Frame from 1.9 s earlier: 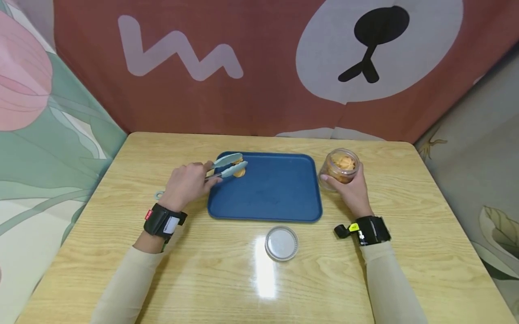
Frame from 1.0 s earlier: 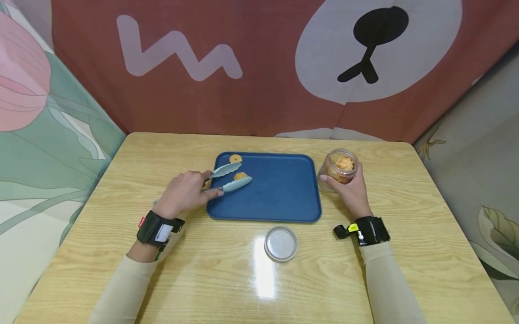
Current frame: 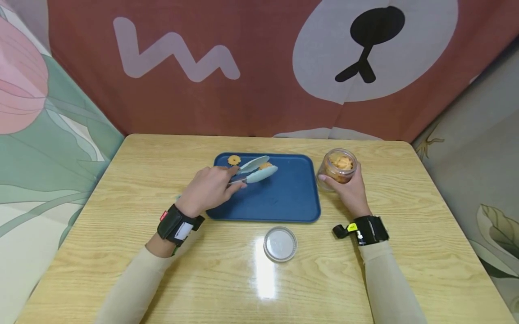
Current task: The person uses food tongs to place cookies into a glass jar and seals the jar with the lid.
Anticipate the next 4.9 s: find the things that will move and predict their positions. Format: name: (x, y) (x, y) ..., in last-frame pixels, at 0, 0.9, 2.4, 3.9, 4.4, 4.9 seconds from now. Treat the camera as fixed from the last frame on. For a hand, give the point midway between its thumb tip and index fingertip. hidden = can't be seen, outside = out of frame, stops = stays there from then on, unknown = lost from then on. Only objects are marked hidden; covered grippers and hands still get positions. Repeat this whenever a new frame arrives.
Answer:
metal tongs with light blue tips: (236, 177) (298, 162) (273, 161) (208, 172) (207, 169) (226, 163)
small golden cookie: (264, 167) (330, 153) hidden hidden hidden hidden
left hand: (245, 179) (308, 162) (286, 161) (214, 176) (213, 171) (233, 164)

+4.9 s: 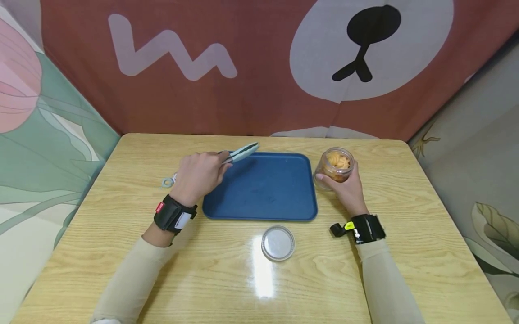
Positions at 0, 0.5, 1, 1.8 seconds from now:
metal tongs with light blue tips: (223, 162) (261, 152) (295, 146) (306, 146)
left hand: (230, 163) (269, 153) (304, 148) (314, 148)

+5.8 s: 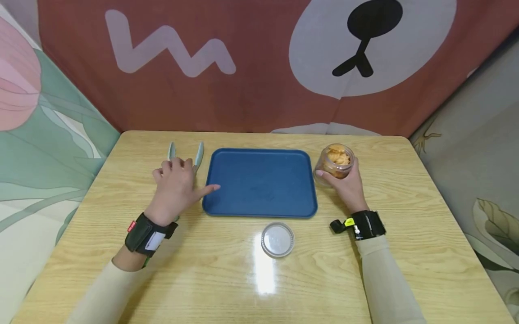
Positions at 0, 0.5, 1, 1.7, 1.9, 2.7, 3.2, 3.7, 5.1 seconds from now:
clear jar of cookies: (335, 164) (334, 164) (335, 164) (335, 163) (335, 163) (327, 165) (294, 179) (290, 184) (283, 204)
round white jar lid: (277, 239) (277, 239) (278, 239) (276, 244) (278, 234) (264, 185) (276, 159) (285, 174) (279, 187)
left hand: (206, 180) (276, 238) (292, 244) (290, 245) (289, 239) (275, 182) (290, 157) (301, 177) (294, 197)

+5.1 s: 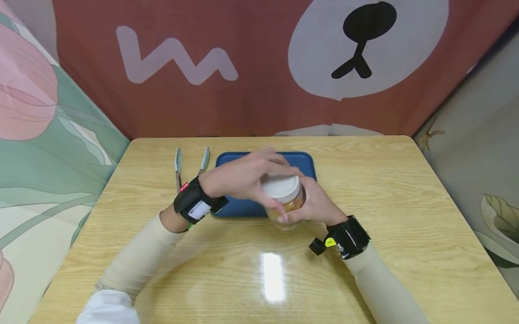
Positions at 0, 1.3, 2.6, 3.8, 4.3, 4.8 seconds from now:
clear jar of cookies: (285, 202) (289, 191) (290, 213) (283, 189) stops
round white jar lid: (281, 186) (282, 176) (282, 196) (275, 174) (270, 180) (269, 180)
left hand: (295, 196) (298, 176) (299, 200) (285, 175) (281, 183) (279, 183)
right hand: (279, 200) (280, 190) (282, 207) (276, 187) (275, 192) (274, 193)

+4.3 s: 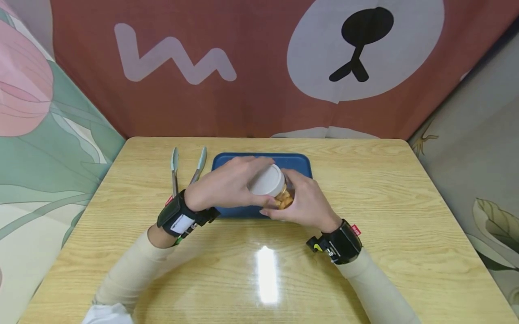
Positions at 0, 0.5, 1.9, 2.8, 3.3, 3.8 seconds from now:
clear jar of cookies: (277, 190) (276, 189) (278, 191) (278, 203) (318, 169) (341, 169)
round white jar lid: (268, 181) (266, 181) (267, 182) (273, 188) (323, 157) (346, 158)
left hand: (278, 184) (276, 184) (277, 190) (275, 191) (256, 180) (246, 183)
right hand: (272, 193) (271, 194) (271, 195) (274, 200) (317, 166) (342, 163)

